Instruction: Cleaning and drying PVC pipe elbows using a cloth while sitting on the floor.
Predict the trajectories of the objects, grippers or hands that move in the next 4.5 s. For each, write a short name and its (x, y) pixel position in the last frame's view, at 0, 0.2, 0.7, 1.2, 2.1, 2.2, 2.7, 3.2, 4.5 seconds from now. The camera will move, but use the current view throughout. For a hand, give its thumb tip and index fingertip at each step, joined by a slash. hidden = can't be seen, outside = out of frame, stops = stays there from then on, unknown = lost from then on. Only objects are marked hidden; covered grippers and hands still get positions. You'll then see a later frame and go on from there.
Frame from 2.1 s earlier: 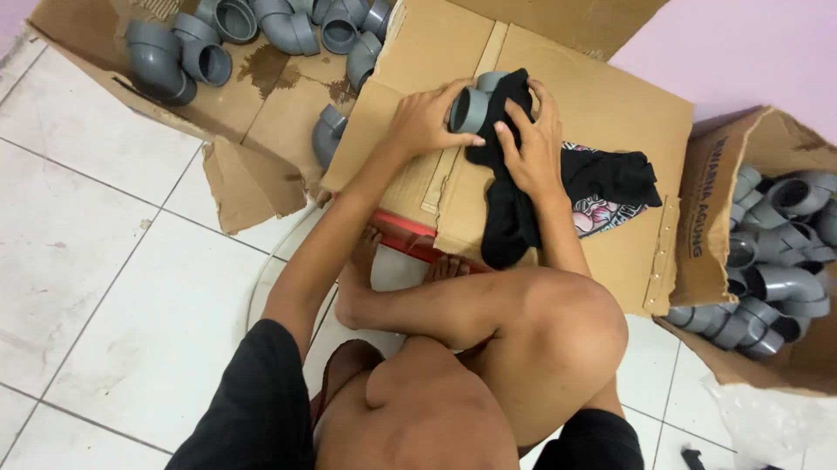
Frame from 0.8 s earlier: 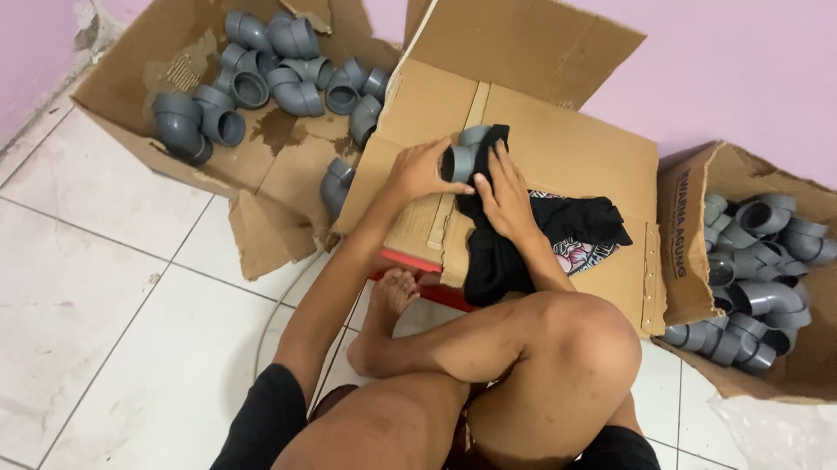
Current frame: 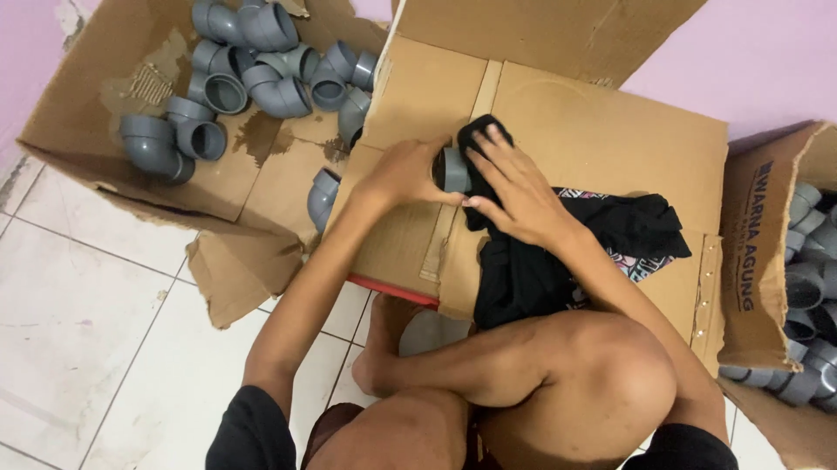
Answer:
gray PVC pipe elbow: (460, 167) (477, 151) (475, 153) (477, 153) (468, 131) (470, 128) (467, 132) (467, 136) (479, 158)
black cloth with colorful print: (556, 248) (557, 239) (564, 236) (561, 236) (561, 240) (563, 244) (561, 236) stops
left hand: (473, 207)/(453, 141) (495, 199)/(471, 133) (480, 200)/(458, 145) (484, 198)/(458, 147) (473, 138)/(448, 138) (472, 135)/(447, 145) (471, 139)/(445, 151) (471, 146)/(451, 140) (487, 202)/(472, 143)
right hand: (466, 200)/(465, 151) (495, 167)/(499, 130) (491, 178)/(494, 148) (501, 164)/(507, 147) (482, 192)/(490, 154) (464, 210)/(466, 170) (492, 180)/(496, 152) (487, 187)/(483, 160) (503, 163)/(498, 141)

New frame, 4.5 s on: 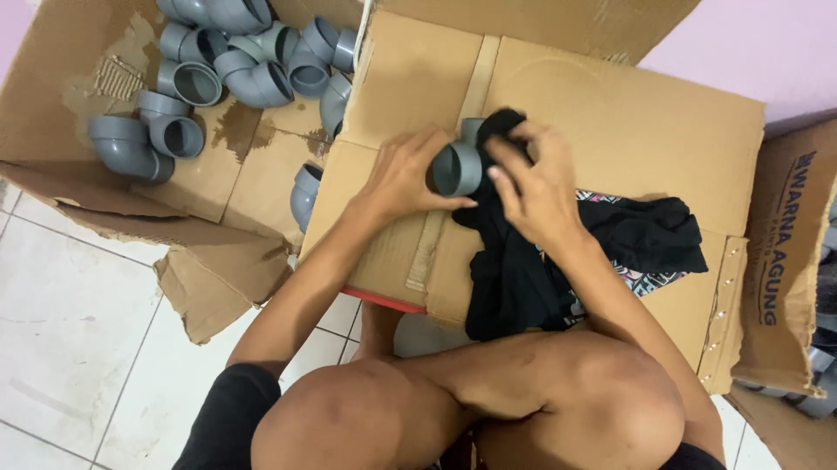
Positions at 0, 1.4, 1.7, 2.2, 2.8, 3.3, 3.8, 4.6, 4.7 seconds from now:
gray PVC pipe elbow: (466, 159) (475, 164) (477, 158) (468, 150) (461, 152) (463, 161) (472, 141) (453, 134) (453, 132)
left hand: (476, 208)/(459, 142) (464, 205)/(446, 155) (466, 202)/(443, 152) (470, 191)/(442, 145) (466, 199)/(440, 146) (470, 207)/(445, 148) (457, 195)/(437, 148) (462, 177)/(423, 147) (458, 168)/(418, 146)
right hand: (492, 166)/(486, 141) (500, 174)/(507, 146) (498, 163)/(502, 120) (484, 177)/(493, 137) (466, 200)/(462, 153) (483, 180)/(487, 153) (444, 236)/(444, 204) (463, 203)/(470, 168) (475, 184)/(487, 150)

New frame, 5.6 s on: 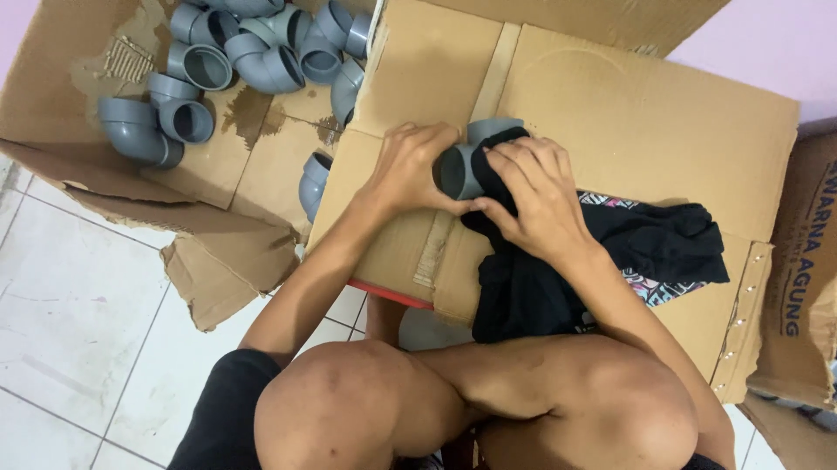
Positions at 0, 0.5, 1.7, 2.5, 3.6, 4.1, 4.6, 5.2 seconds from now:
gray PVC pipe elbow: (473, 159) (469, 157) (472, 116) (493, 150) (484, 148) (463, 127) (470, 139) (470, 144)
left hand: (484, 209)/(463, 147) (474, 204)/(455, 145) (461, 152)/(441, 133) (494, 213)/(465, 155) (472, 188)/(466, 112) (455, 135)/(443, 106) (474, 171)/(466, 103) (481, 182)/(476, 112)
right hand: (469, 198)/(484, 152) (478, 193)/(484, 154) (455, 232)/(466, 172) (476, 200)/(479, 180) (510, 176)/(518, 160) (502, 173)/(507, 127) (493, 196)/(502, 137) (487, 210)/(479, 169)

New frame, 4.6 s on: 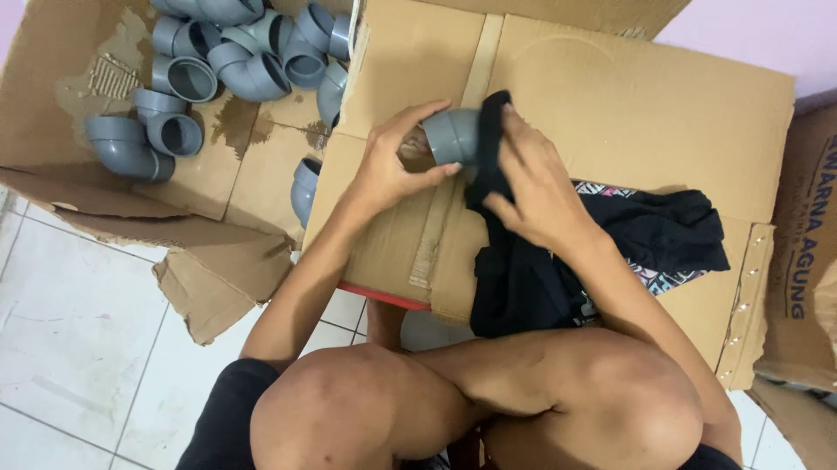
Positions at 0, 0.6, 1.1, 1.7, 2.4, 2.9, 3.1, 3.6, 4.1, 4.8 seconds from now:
gray PVC pipe elbow: (456, 137) (456, 142) (456, 127) (455, 136) (454, 107) (466, 125) (475, 124) (478, 114) (477, 117) (458, 156)
left hand: (462, 169)/(450, 100) (471, 180)/(461, 109) (459, 158)/(439, 103) (466, 182)/(458, 109) (423, 113)/(425, 104) (451, 137)/(437, 108) (462, 146)/(443, 111) (460, 142)/(445, 97) (476, 152)/(445, 116) (463, 154)/(471, 104)
right hand: (485, 192)/(489, 132) (477, 208)/(468, 167) (469, 201)/(467, 172) (473, 208)/(469, 172) (495, 188)/(498, 154) (482, 190)/(504, 197) (462, 195)/(494, 165) (539, 145)/(549, 171) (504, 153)/(506, 150) (498, 159)/(487, 152)

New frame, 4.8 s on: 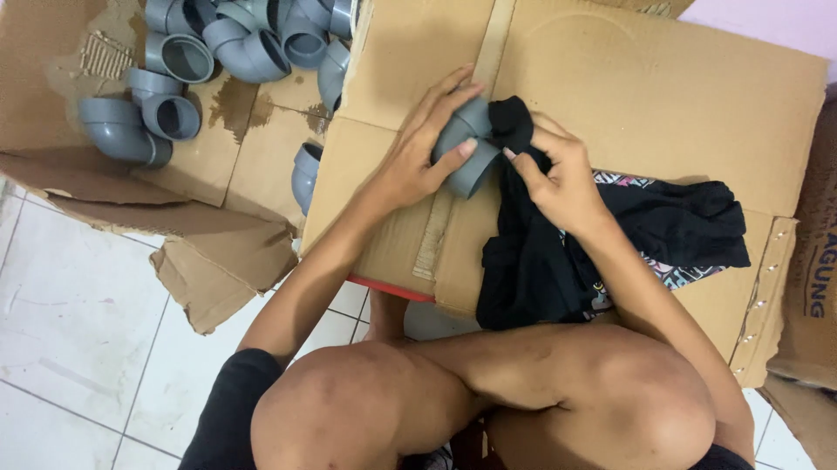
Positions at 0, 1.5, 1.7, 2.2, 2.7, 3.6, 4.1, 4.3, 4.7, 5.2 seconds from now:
gray PVC pipe elbow: (467, 144) (472, 129) (466, 129) (471, 128) (463, 127) (459, 128) (719, 156) outside outside outside
black cloth with colorful print: (581, 235) (587, 243) (567, 243) (585, 235) (567, 220) (618, 257) (627, 254) stops
left hand: (472, 142)/(481, 88) (464, 119)/(477, 78) (459, 119)/(470, 79) (461, 123)/(475, 80) (463, 125)/(475, 84) (451, 105)/(418, 119) (691, 103)/(648, 98) unknown
right hand: (509, 147)/(497, 139) (475, 204)/(491, 216) (533, 166)/(464, 160) (462, 216)/(471, 194) (424, 217)/(453, 171) (578, 191)/(573, 151) (759, 205)/(813, 162) outside outside outside

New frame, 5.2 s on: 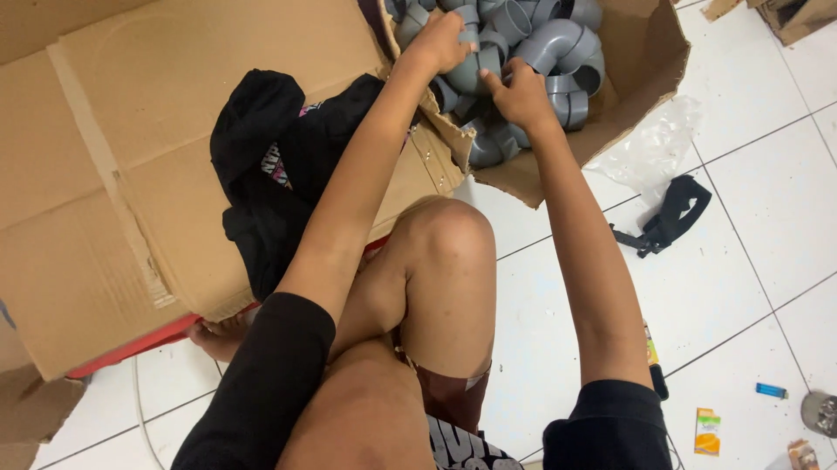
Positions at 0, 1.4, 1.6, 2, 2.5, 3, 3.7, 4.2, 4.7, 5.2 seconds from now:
black cloth with colorful print: (277, 159) (277, 159) (277, 159) (277, 159) (277, 159) (277, 159) (287, 166) (253, 167) (241, 173) (224, 169)
gray PVC pipe elbow: outside outside outside (31, 282) outside outside (126, 104) (115, 121) (104, 116) (120, 120)
right hand: (482, 69)/(501, 79) (45, 217)/(62, 205) outside outside outside outside (255, 61)/(265, 48) (175, 83)/(183, 64) (159, 149)/(153, 132) (200, 83)/(217, 84)

